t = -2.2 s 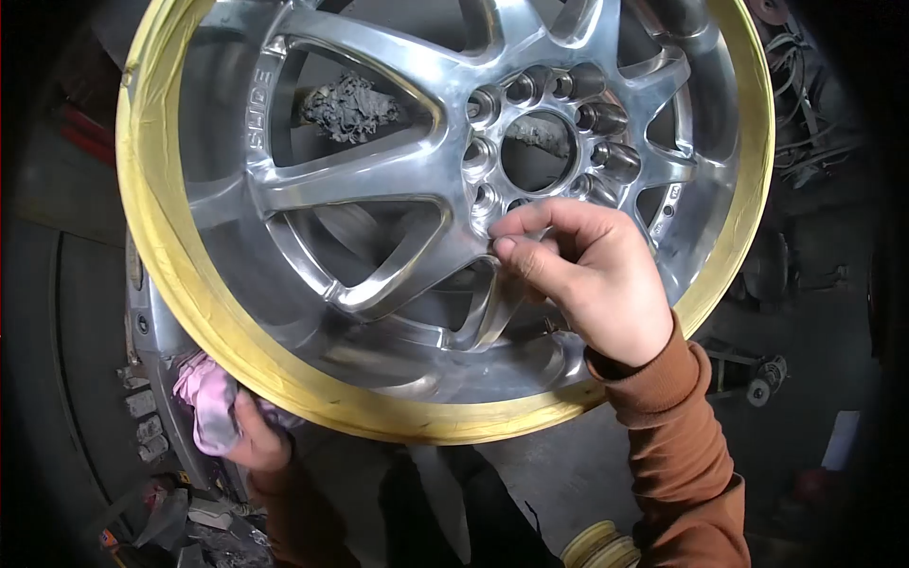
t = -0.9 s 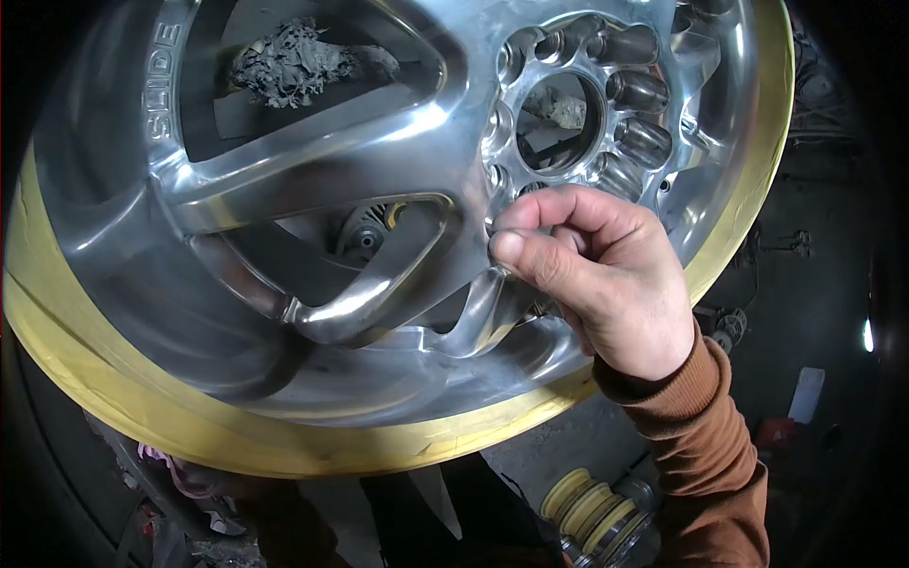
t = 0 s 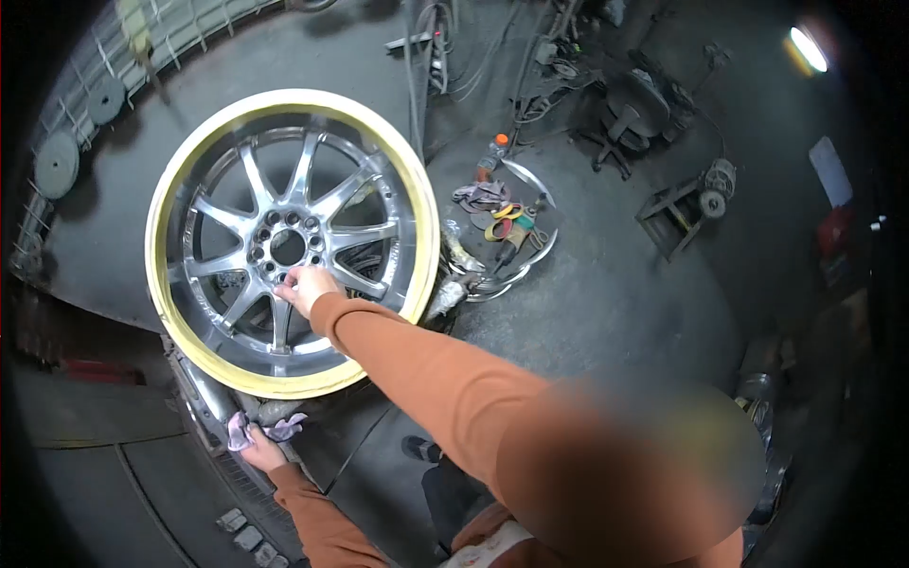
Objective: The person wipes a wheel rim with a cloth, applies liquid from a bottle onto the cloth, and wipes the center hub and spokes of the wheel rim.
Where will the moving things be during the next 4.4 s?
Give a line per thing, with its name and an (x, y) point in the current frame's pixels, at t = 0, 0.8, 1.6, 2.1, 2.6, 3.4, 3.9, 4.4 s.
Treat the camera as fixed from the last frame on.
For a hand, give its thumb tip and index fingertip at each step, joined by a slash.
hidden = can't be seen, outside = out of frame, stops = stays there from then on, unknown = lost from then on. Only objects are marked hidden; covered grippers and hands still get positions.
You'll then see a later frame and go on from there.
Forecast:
stained light pink cloth: (256, 429) (458, 444) (545, 293) (523, 276) (479, 288) (373, 424) (397, 457) (462, 379)
left hand: (248, 423)/(238, 414) (473, 449)/(463, 429) (530, 359)/(523, 370) (500, 322)/(488, 323) (433, 312)/(438, 310) (294, 463)/(301, 447) (335, 499)/(332, 496) (446, 386)/(430, 368)
right hand: (281, 290)/(291, 290) (480, 460)/(451, 439) (551, 296)/(541, 292) (541, 275)/(513, 279) (499, 273)/(493, 275) (396, 333)/(369, 352) (424, 423)/(414, 431) (464, 328)/(443, 346)

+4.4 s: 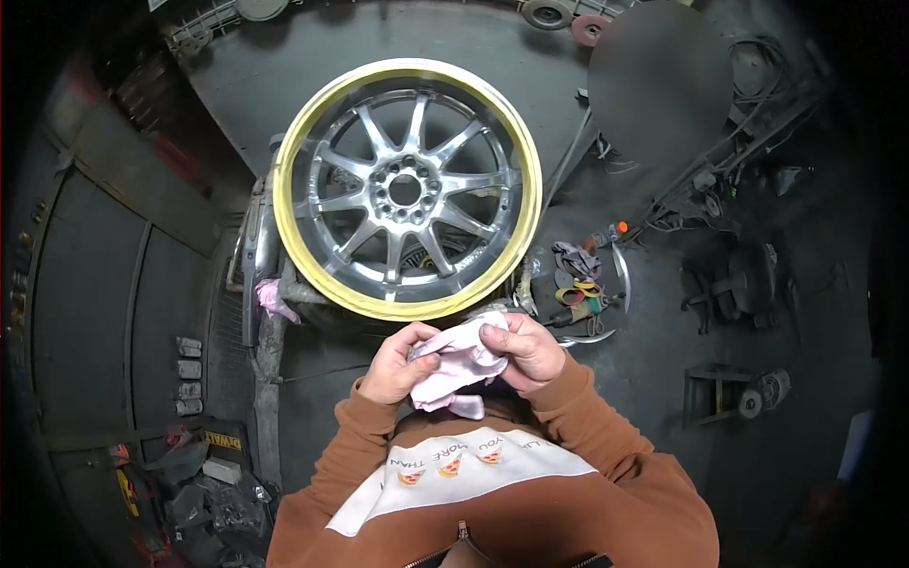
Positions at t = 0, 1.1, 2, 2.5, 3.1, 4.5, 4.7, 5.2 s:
stained light pink cloth: (457, 364) (583, 278) (581, 251) (579, 232) (387, 171) (394, 198) (399, 205) (392, 176)
left hand: (443, 360)/(442, 343) (492, 315)/(490, 328) (403, 329)/(404, 339) (265, 230)/(278, 224) (271, 217)/(280, 223) stops
right hand: (486, 329)/(463, 332) (580, 258)/(572, 251) (548, 266)/(542, 267) (585, 220)/(568, 211) (398, 181)/(382, 167) (397, 185)/(392, 178) (410, 181)/(402, 167) (401, 187)/(387, 176)

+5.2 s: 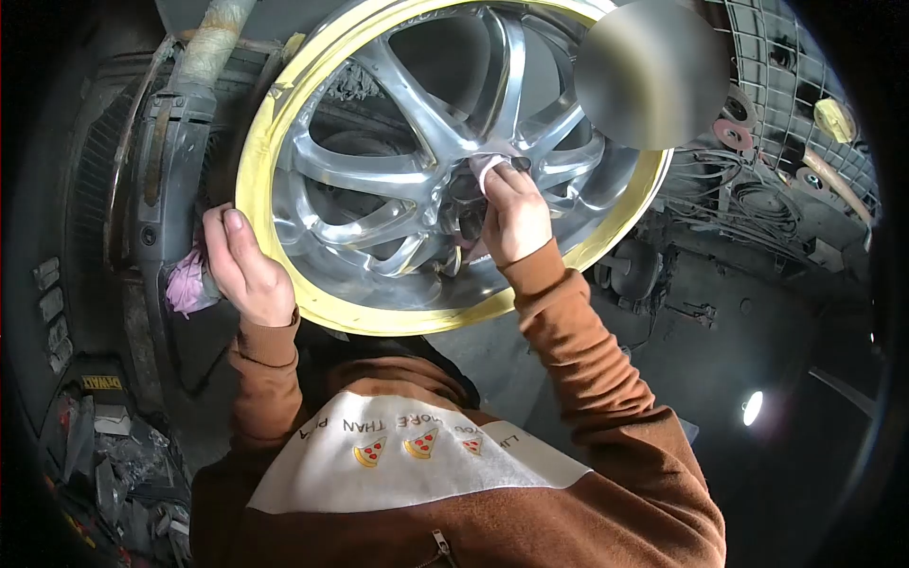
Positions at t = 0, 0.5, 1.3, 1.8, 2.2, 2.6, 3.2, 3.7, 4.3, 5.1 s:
stained light pink cloth: (486, 172) (486, 170) (487, 171) (524, 186) (482, 172) (499, 172) (491, 169) (491, 249) (448, 225) (499, 170)
left hand: (230, 215)/(246, 209) (231, 218)/(251, 208) (230, 219)/(247, 209) (227, 224)/(245, 206) (231, 224)/(243, 204) (232, 220)/(244, 204) (233, 218)/(247, 205) (243, 216)/(252, 207) (253, 214)/(256, 211) (238, 215)/(249, 208)
right hand: (492, 199)/(478, 168) (490, 198)/(472, 167) (488, 202)/(473, 175) (481, 209)/(484, 186) (486, 204)/(478, 173) (501, 200)/(494, 179) (487, 204)/(488, 164) (510, 215)/(504, 188) (467, 188)/(468, 168) (494, 206)/(493, 172)

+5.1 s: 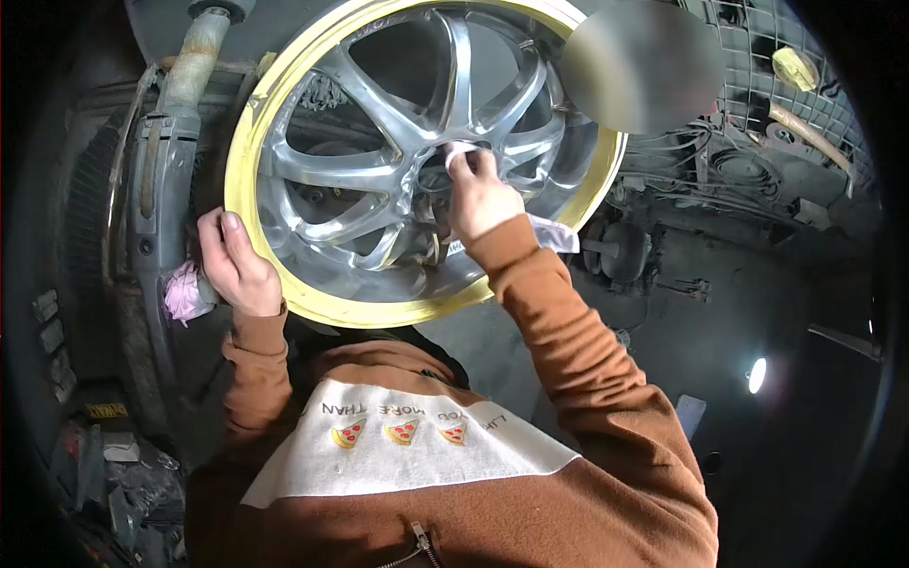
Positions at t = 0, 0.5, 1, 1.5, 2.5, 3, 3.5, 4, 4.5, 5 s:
polished wheel rim with yellow taped edge: (433, 160) (443, 157) (460, 155) (436, 157) (483, 162) (503, 161) (506, 143) (492, 141) (489, 148) (485, 145)
stained light pink cloth: (462, 156) (427, 208) (423, 191) (567, 318) (574, 299) (578, 289) (452, 161) (458, 157) (462, 169) (462, 156)
left hand: (226, 214)/(236, 209) (229, 206)/(241, 209) (229, 185)/(246, 199) (231, 78)/(237, 98) outside outside stops
right hand: (461, 190)/(457, 159) (449, 175)/(448, 158) (456, 182)/(445, 167) (583, 300)/(577, 291) (489, 258)/(484, 250) (588, 274)/(583, 265) (443, 187)/(451, 162) (452, 187)/(460, 160) (448, 209)/(457, 180) (458, 177)/(464, 158)

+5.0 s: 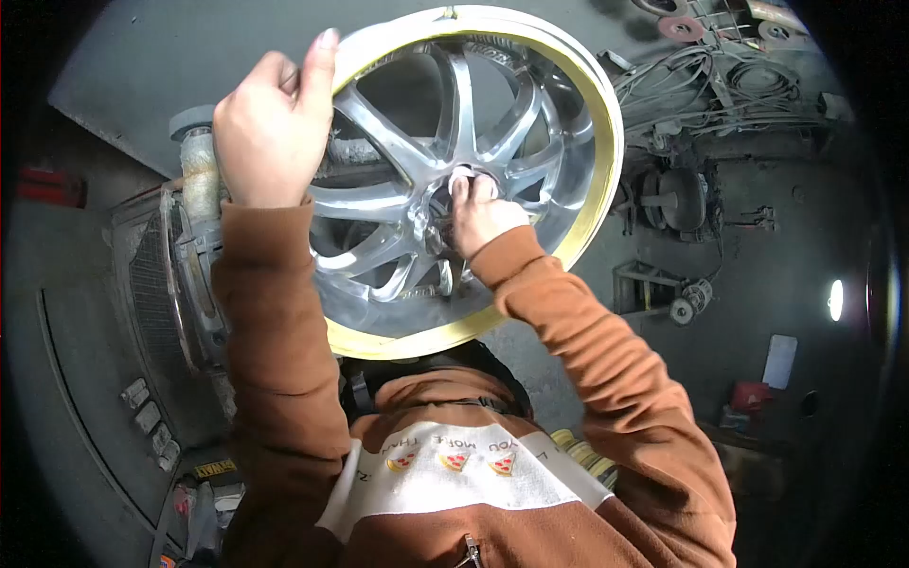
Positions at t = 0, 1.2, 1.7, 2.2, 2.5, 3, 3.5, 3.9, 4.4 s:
polished wheel rim with yellow taped edge: (447, 192) (402, 191) (419, 192) (434, 188) (487, 183) (465, 183) (461, 185) stops
stained light pink cloth: (463, 180) (572, 256) (587, 255) (602, 253) (593, 263) (461, 183) (460, 181) (466, 180) (454, 184)
clear plastic bottle: hidden (563, 243) (534, 239) (570, 245) hidden hidden hidden hidden hidden
left hand: (349, 40)/(301, 89) (246, 53)/(217, 64) (273, 45)/(233, 69) (271, 57)/(239, 64) (329, 35)/(300, 65) (330, 37)/(305, 78) (340, 46)/(309, 91) (332, 43)/(302, 86) (330, 45)/(299, 90)
right hand: (465, 203)/(467, 181) (571, 248)/(565, 240) (546, 250)/(538, 245) (601, 235)/(588, 227) (599, 246)/(588, 227) (459, 215)/(458, 184) (464, 207)/(466, 183) (463, 200)/(466, 184) (452, 200)/(465, 191)

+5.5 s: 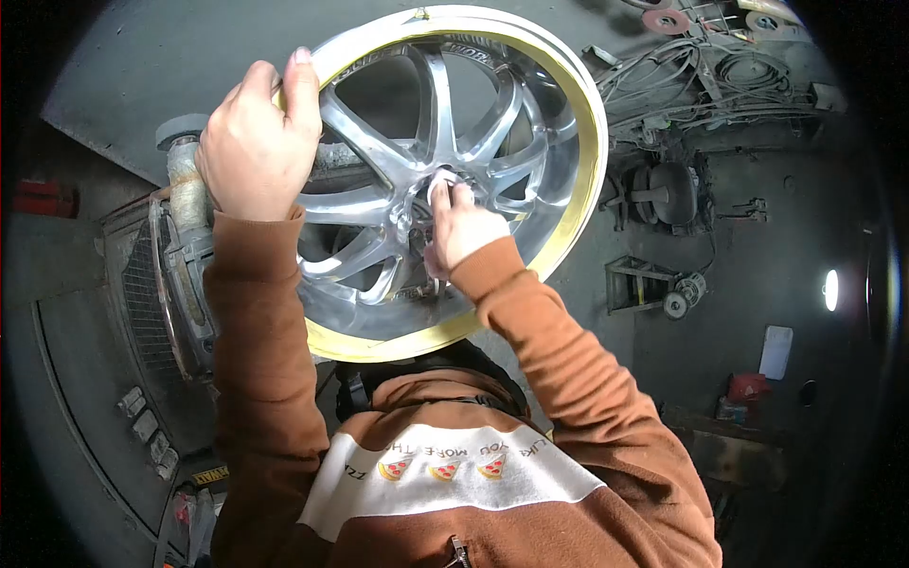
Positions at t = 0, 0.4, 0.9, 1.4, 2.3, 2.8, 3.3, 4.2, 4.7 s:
polished wheel rim with yellow taped edge: (430, 190) (440, 186) (444, 182) (439, 183) (441, 193) (443, 199) (456, 201) (452, 202) (449, 209)
stained light pink cloth: (442, 186) (445, 181) (447, 180) (442, 188) (397, 244) (441, 178) (440, 186) (527, 188) (474, 265)
right hand: (439, 246)/(448, 186) (452, 208)/(448, 177) (447, 204)/(447, 180) (444, 225)/(442, 191) (435, 203)/(417, 187) (443, 202)/(446, 177) (443, 210)/(441, 180) (450, 203)/(447, 186) (509, 228)/(486, 203)

